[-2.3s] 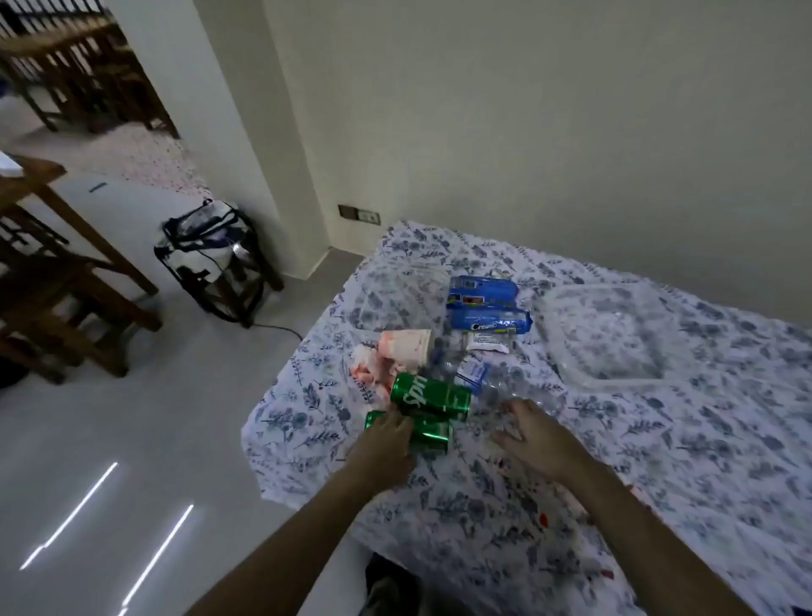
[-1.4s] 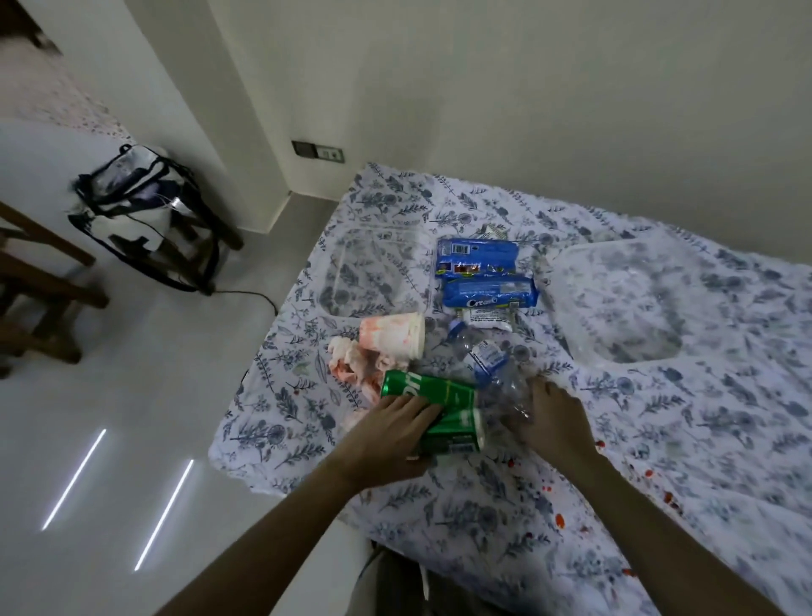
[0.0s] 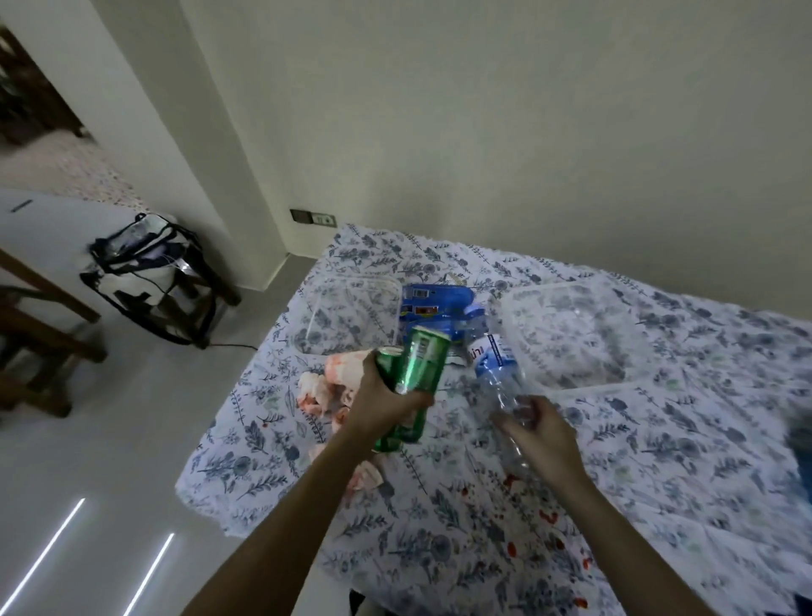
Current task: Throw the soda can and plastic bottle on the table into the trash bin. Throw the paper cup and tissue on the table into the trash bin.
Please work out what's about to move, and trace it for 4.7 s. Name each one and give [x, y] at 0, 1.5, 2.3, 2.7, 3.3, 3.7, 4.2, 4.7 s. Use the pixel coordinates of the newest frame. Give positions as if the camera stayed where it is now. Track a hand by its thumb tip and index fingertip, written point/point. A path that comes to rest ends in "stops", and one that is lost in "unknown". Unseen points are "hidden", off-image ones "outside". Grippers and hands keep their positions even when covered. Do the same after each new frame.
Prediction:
pair of green soda cans: [410, 384] [76, 435] [212, 429] [253, 436] hidden hidden hidden hidden
clear plastic bottle: [499, 381] [128, 404] [242, 412] [256, 413] hidden hidden hidden hidden
left hand: [424, 398]/[388, 357] [88, 421]/[96, 424] [220, 421]/[231, 434] [250, 435]/[249, 439] [198, 373]/[196, 377] [228, 372]/[232, 377] [301, 399]/[311, 372] [339, 435]/[326, 389]
right hand: [489, 410]/[508, 399] [119, 416]/[164, 394] [237, 418]/[259, 417] [256, 419]/[264, 427] [204, 342]/[227, 347] [224, 366]/[245, 367] [340, 468]/[369, 433] [360, 411]/[367, 411]

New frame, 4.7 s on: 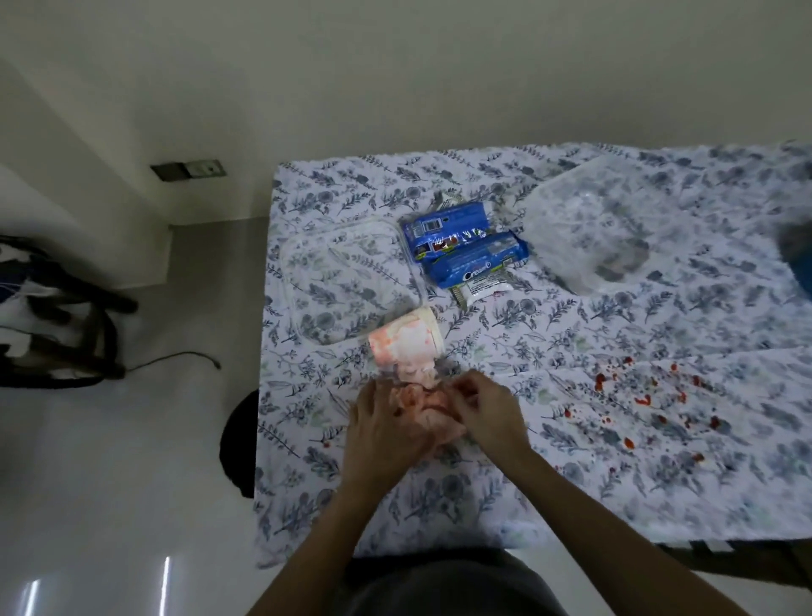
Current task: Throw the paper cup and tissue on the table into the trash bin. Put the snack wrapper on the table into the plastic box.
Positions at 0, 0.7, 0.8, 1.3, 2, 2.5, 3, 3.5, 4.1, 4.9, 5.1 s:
crumpled stained tissue: [425, 406] [436, 410] [428, 407] [435, 368] [286, 439] [144, 449] [209, 452] [245, 444] [179, 455] hidden hidden
white paper cup: [406, 339] [423, 350] [446, 357] [494, 368] [335, 393] [182, 416] [224, 420] [244, 419] hidden hidden hidden
left hand: [433, 428]/[385, 377] [417, 455]/[421, 408] [402, 457]/[406, 413] [408, 401]/[448, 363] [292, 425]/[288, 411] [148, 435]/[151, 426] [209, 441]/[209, 441] [236, 448]/[235, 444] [212, 388]/[218, 385] [438, 339]/[446, 336] [480, 298]/[480, 289]
right hand: [445, 392]/[448, 388] [439, 376]/[435, 320] [450, 385]/[453, 328] [487, 399]/[507, 348] [333, 415]/[357, 354] [171, 431]/[195, 375] [211, 425]/[243, 396] [237, 426]/[250, 408] [237, 401]/[241, 377] [504, 346]/[508, 320] [526, 314]/[526, 282]

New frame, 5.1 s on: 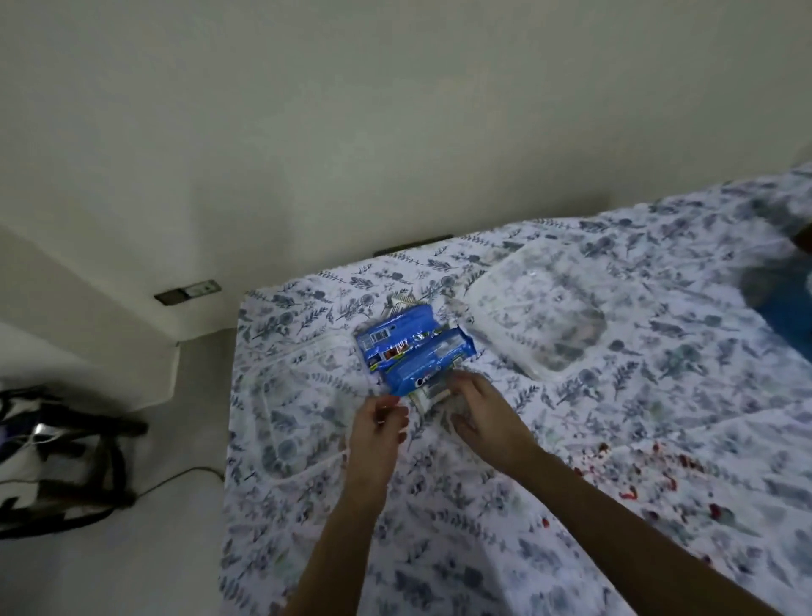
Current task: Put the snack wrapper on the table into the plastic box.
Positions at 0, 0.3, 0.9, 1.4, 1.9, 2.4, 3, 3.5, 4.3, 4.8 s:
blue snack wrapper: [397, 334] [397, 334] [412, 331] [400, 326] [495, 301] [532, 309] [525, 306] stops
blue snack wrapper: [428, 361] [414, 371] [433, 380] [450, 354] [555, 303] stops
white snack wrapper: [433, 394] [433, 394] [433, 394] [433, 394] [433, 394] [433, 394] [433, 394] [429, 397] [493, 361] [549, 307]
white snack wrapper: [398, 306] [398, 306] [398, 306] [398, 306] [398, 306] [398, 306] [398, 306] [404, 316] [455, 340] [533, 324]
left hand: [403, 410]/[403, 400] [378, 380]/[371, 358] [392, 366]/[383, 326] [399, 336]/[389, 324] [483, 295]/[473, 295] [519, 323]/[506, 313] [419, 353]/[421, 341] [422, 363]/[418, 327] [460, 350]/[459, 330] [533, 334]/[535, 309]
right hand: [454, 412]/[448, 379] [443, 374]/[432, 328] [451, 399]/[457, 368] [462, 371]/[469, 356] [563, 305]/[575, 299] [557, 337]/[553, 321] [460, 396]/[449, 366] [441, 425]/[429, 382] [500, 384]/[505, 349] [555, 334]/[564, 307]

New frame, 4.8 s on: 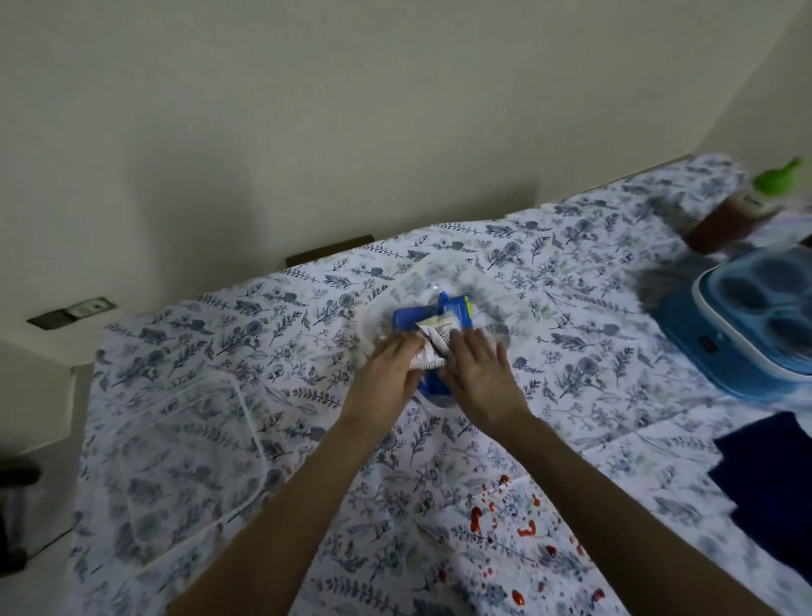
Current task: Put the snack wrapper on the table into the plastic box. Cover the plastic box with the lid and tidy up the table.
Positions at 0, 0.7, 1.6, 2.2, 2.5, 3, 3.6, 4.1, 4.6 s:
white snack wrapper: [440, 333] [451, 335] [357, 412] stops
white snack wrapper: [422, 354] [417, 344] [313, 393] stops
clear plastic box: [441, 324] [441, 324] [348, 398] stops
clear plastic lid: [187, 470] [187, 470] [187, 470] [187, 470] [178, 481] [170, 487] [234, 305] [329, 367] [352, 388]
left hand: [420, 368]/[423, 338] [423, 368]/[421, 329] [286, 432]/[275, 379] [153, 537]/[110, 501] [124, 568]/[71, 532] [80, 546]/[72, 532] [66, 339]/[145, 342] [225, 383]/[240, 367] [298, 432]/[266, 395]
right hand: [444, 365]/[456, 331] [466, 377]/[455, 329] [407, 426]/[426, 375] [203, 513]/[207, 466] [227, 498]/[228, 447] [232, 476]/[229, 443] [357, 306]/[337, 297] [389, 361]/[399, 330] [415, 410]/[429, 363]

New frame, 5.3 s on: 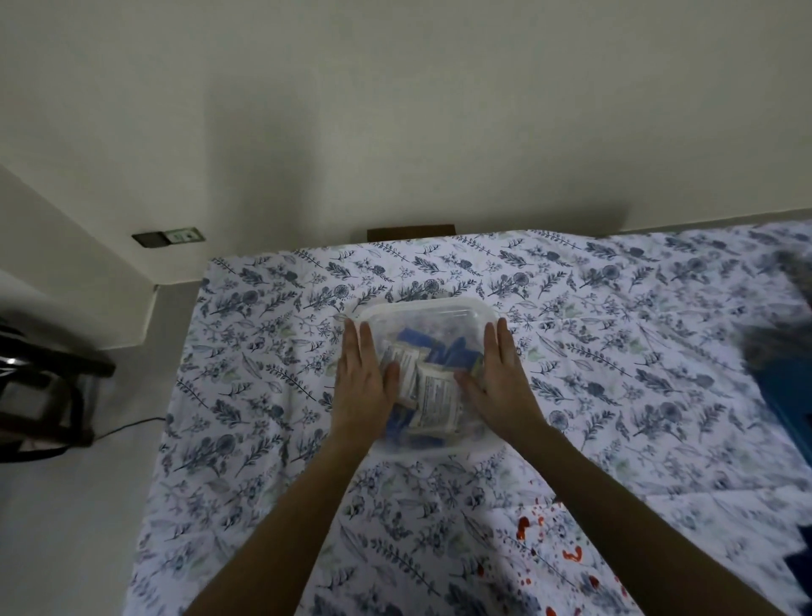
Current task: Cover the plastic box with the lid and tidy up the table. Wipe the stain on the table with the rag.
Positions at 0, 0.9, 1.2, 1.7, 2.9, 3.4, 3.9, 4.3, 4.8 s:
clear plastic box: [426, 382] [426, 382] [427, 378] [423, 348] stops
clear plastic lid: [426, 375] [426, 369] [427, 370] [422, 340] stops
dark blue rag: [801, 565] [801, 565] [801, 565] [801, 565] outside outside outside outside [692, 581]
left hand: [393, 357]/[359, 322] [401, 382]/[368, 344] [401, 407]/[373, 364] [383, 418]/[374, 381] outside/[502, 569] outside/[433, 574] [448, 604]/[424, 548] [448, 602]/[421, 545] [416, 595]/[385, 548]
right hand: [457, 366]/[492, 323] [455, 404]/[498, 356] [446, 443]/[497, 385] [498, 447]/[519, 399] outside outside outside/[727, 597] [568, 609]/[577, 553] [668, 579]/[668, 520]

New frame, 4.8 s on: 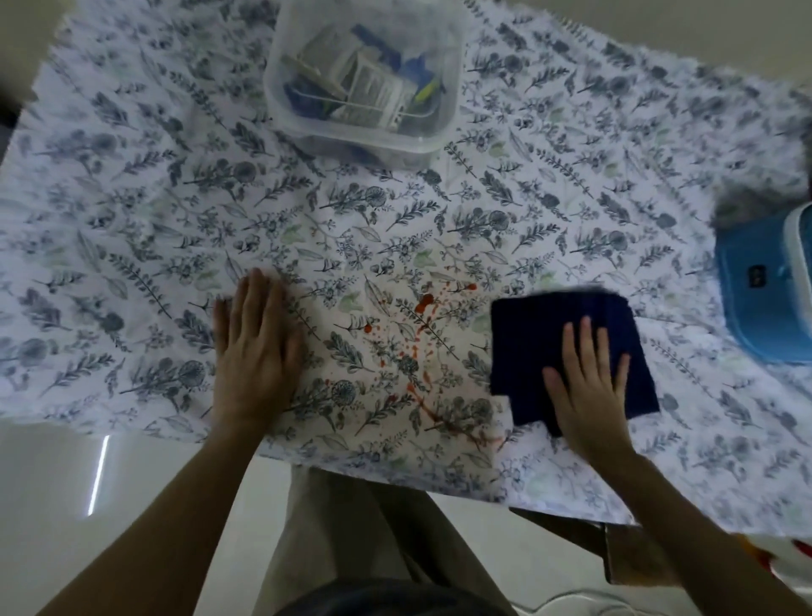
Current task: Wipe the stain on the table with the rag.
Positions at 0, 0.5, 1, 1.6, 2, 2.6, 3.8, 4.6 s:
dark blue rag: [571, 358] [384, 323] [550, 386] [392, 431] [600, 387] [389, 395] [563, 336] [542, 310]
left hand: [294, 325]/[272, 279] [283, 322]/[273, 284] stops
right hand: [549, 368]/[572, 329] [351, 352]/[356, 304] [540, 395]/[539, 351] [366, 464]/[348, 425] [563, 390]/[572, 356] [391, 444]/[358, 419] [524, 356]/[524, 319] [513, 319]/[512, 285]

